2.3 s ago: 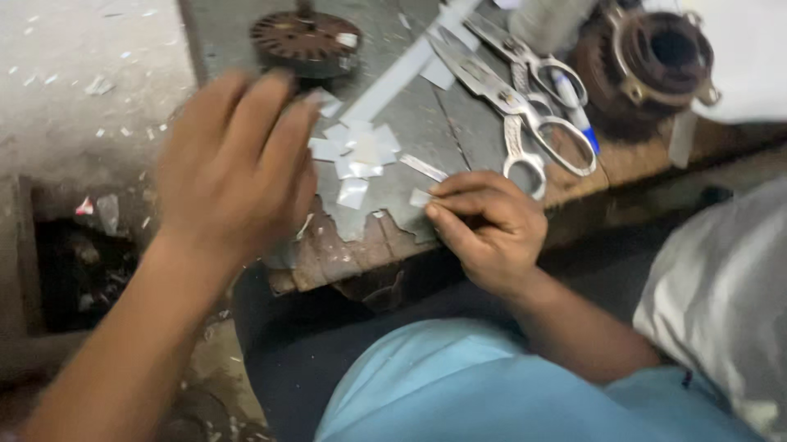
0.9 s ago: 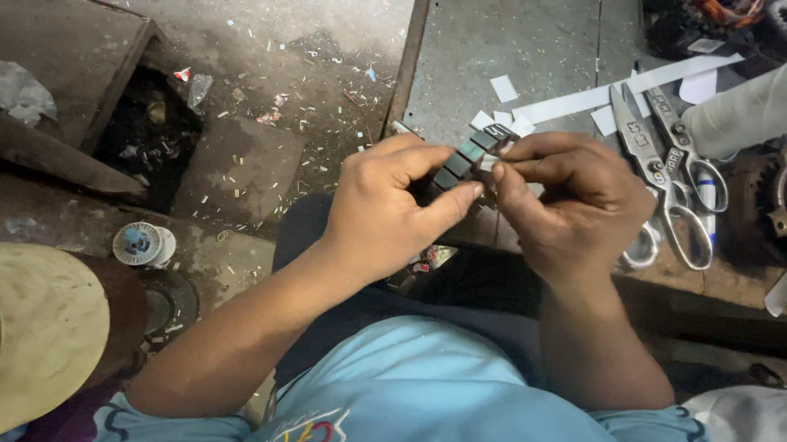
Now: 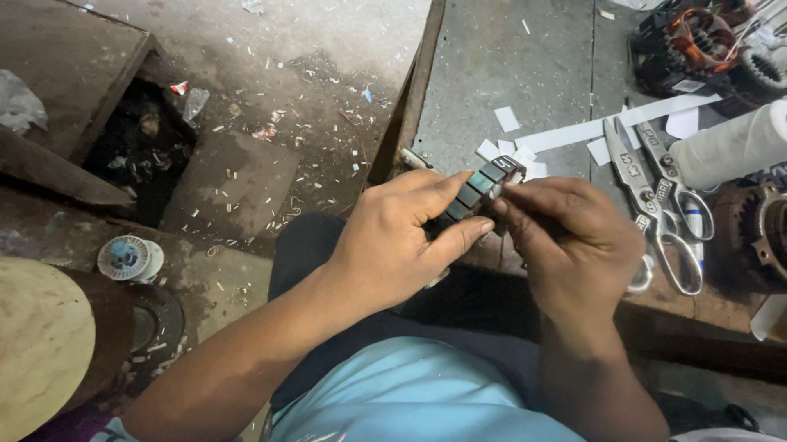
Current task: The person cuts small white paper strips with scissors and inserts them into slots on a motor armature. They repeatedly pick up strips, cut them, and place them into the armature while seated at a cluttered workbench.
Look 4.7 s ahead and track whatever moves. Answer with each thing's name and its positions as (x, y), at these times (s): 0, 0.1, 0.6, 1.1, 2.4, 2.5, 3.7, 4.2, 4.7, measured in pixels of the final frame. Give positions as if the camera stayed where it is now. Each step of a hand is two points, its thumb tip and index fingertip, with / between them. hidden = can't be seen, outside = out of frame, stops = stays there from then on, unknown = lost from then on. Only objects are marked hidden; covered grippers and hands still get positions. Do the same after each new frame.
slotted motor armature with shaft: (480, 190) (481, 188) (471, 198) (479, 211) (534, 209) (534, 209) (534, 209) (491, 204) (495, 202)
small white paper piece: (496, 190) (493, 188) (497, 181) (509, 200) hidden hidden (576, 205) (536, 184) hidden
small white paper piece: hidden hidden hidden (512, 219) (532, 258) (524, 256) (453, 268) (516, 234) (514, 193)
left hand: (483, 230)/(469, 175) (485, 231)/(471, 176) (486, 191)/(468, 170) (494, 203)/(476, 171) (522, 256)/(539, 226) (499, 252)/(508, 222) (410, 254)/(414, 246) (468, 233)/(456, 189) (477, 236)/(467, 186)
right hand: (501, 203)/(513, 185) (497, 201)/(510, 186) (557, 182)/(569, 163) (522, 234)/(520, 210) (542, 265)/(553, 257) (539, 266)/(552, 256) (529, 289)/(531, 271) (528, 242)/(543, 248) (525, 187)/(538, 212)

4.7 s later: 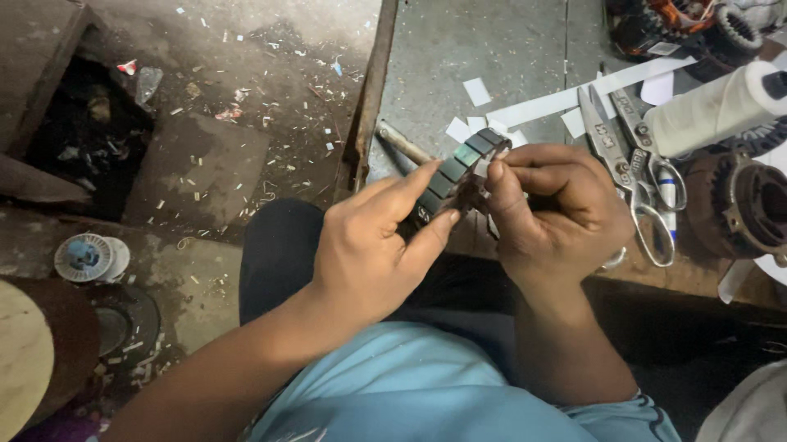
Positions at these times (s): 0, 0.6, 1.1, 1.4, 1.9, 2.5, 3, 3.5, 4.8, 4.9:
slotted motor armature with shaft: (464, 178) (460, 172) (449, 169) (452, 172) (459, 175) (456, 174) (449, 169) (451, 161) (442, 171) (437, 167)
small white paper piece: (483, 167) (483, 165) (484, 154) (482, 154) (489, 155) (491, 151) (486, 148) hidden (481, 163) (478, 161)
small white paper piece: hidden hidden hidden (512, 138) (505, 132) (450, 265) (462, 209) (455, 178) (461, 152) (456, 148)
left hand: (447, 215)/(433, 162) (444, 210)/(432, 158) (447, 196)/(425, 164) (453, 163)/(430, 145) (457, 168)/(435, 136) (441, 260)/(440, 247) (424, 219)/(407, 181) (433, 207)/(422, 172) (429, 186)/(400, 143) (433, 191)/(404, 144)
right hand: (495, 161)/(509, 186) (483, 175)/(508, 154) (478, 164)/(511, 152) (530, 157)/(542, 139) (500, 145)/(512, 135) (463, 273)/(473, 255) (467, 215)/(487, 223) (461, 173)/(490, 195) (498, 221)/(526, 186) (500, 251)/(524, 207)

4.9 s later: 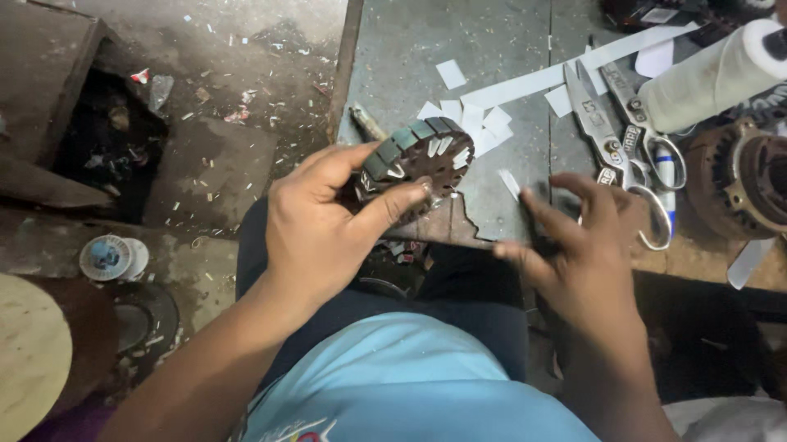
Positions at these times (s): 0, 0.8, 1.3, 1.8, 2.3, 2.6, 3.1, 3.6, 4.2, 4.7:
slotted motor armature with shaft: (418, 166) (467, 215) (451, 219) (445, 227) (464, 215) (418, 158) (444, 177) (472, 167) (466, 159) (466, 159)
thin flat metal blade: (513, 189) (518, 258) (498, 264) (527, 251) (564, 203) (565, 164) hidden hidden (572, 169) (572, 169)
small white paper piece: (460, 158) (491, 202) (481, 210) (485, 226) (490, 203) (459, 140) (489, 170) hidden hidden hidden
small white paper piece: (438, 146) (482, 181) (464, 185) (459, 192) (474, 179) (440, 128) (474, 154) hidden hidden hidden
small white paper piece: hidden hidden hidden hidden hidden hidden (506, 172) (515, 170) (509, 245) (483, 231)
left hand: (420, 190)/(391, 143) (440, 251)/(451, 208) (443, 251)/(451, 216) (452, 265)/(454, 232) (450, 254)/(438, 229) (415, 175)/(380, 163) (444, 187)/(411, 172) (453, 196)/(423, 147) (484, 260)/(480, 235) (465, 235)/(469, 216)
right hand: (509, 250)/(533, 205) (539, 284)/(555, 268) (514, 285)/(536, 277) (547, 273)/(568, 273) (585, 227)/(600, 221) (573, 176)/(586, 166) (505, 197)/(507, 176) (513, 187)/(528, 158) (518, 254)/(534, 240) (494, 246)/(500, 227)

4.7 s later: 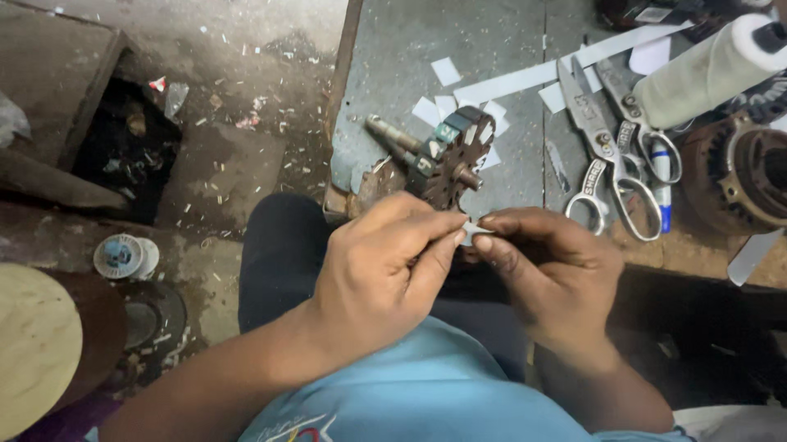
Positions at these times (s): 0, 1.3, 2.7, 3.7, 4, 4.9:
slotted motor armature with shaft: (453, 157) (432, 169) (448, 156) (429, 172) (438, 172) (443, 164)
thin flat metal blade: (557, 166) (557, 166) (557, 166) (495, 165) (475, 165) (608, 114)
small white paper piece: (472, 231) (461, 155) (459, 136) hidden hidden hidden
left hand: (453, 235)/(457, 215) (425, 217)/(408, 167) (429, 200)/(408, 144) (443, 230)/(421, 137) (448, 230)/(432, 136) (444, 222)/(427, 137)
right hand: (485, 245)/(491, 226) (470, 153)/(496, 172) (546, 176)/(567, 161) (623, 144)/(635, 134) (531, 163)/(532, 161) (618, 141)/(624, 127)

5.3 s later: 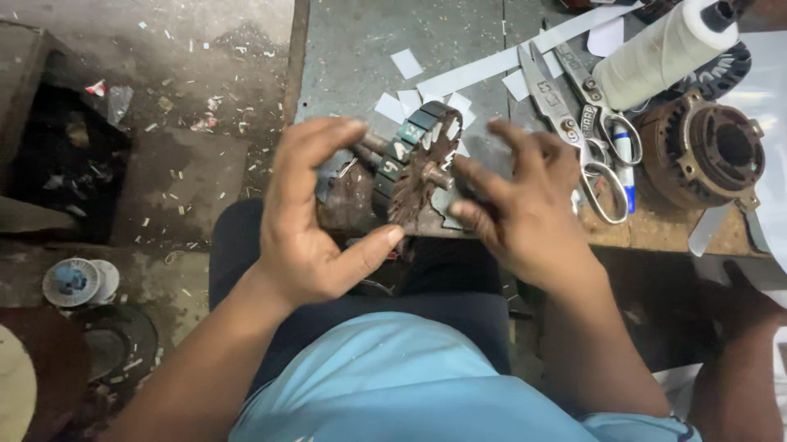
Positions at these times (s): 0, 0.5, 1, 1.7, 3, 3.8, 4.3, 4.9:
slotted motor armature with shaft: (418, 163) (418, 163) (418, 163) (418, 163) (410, 149) (403, 156) (420, 161) (413, 157)
thin flat metal blade: (546, 131) (513, 154) stops
small white paper piece: (461, 152) (487, 235) (441, 253) (428, 241) (428, 159) hidden hidden hidden
small white paper piece: hidden hidden hidden hidden hidden hidden (498, 154) (475, 186)
small white paper piece: hidden hidden hidden hidden hidden hidden (484, 148) (444, 213)
left hand: (394, 226)/(352, 131) (469, 244)/(466, 223) (430, 246)/(439, 234) (410, 255)/(407, 244) (405, 203)/(382, 158) (407, 165)/(377, 151) (408, 166)/(376, 140) (450, 235)/(442, 211)
right hand: (467, 217)/(473, 169) (501, 248)/(509, 229) (457, 252)/(468, 243) (443, 251)/(452, 249) (424, 168)/(442, 144) (493, 135)/(492, 105) (487, 163)/(494, 131) (492, 179)/(497, 167)

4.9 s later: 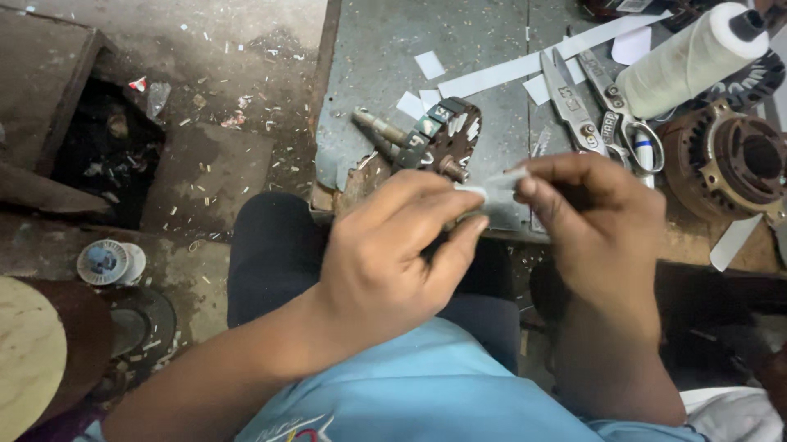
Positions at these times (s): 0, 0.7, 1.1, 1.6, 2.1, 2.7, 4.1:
small white paper piece: (502, 179) (470, 232) (427, 238) (429, 227) (444, 224) (439, 248) (458, 140)
small white paper piece: (471, 193) (471, 193) (471, 193) (465, 193) (496, 168) (496, 168) hidden
left hand: (477, 221)/(470, 196) (463, 220)/(470, 210) (415, 233)/(423, 222) (416, 222)/(421, 210) (428, 222)/(435, 211) (424, 236)/(432, 224) (430, 188)/(409, 150)
right hand: (519, 172)/(524, 161) (492, 233)/(499, 215) (494, 236)/(513, 179) (475, 230)/(481, 197) (465, 231)/(472, 198) (439, 266)/(459, 243) (461, 154)/(478, 134)

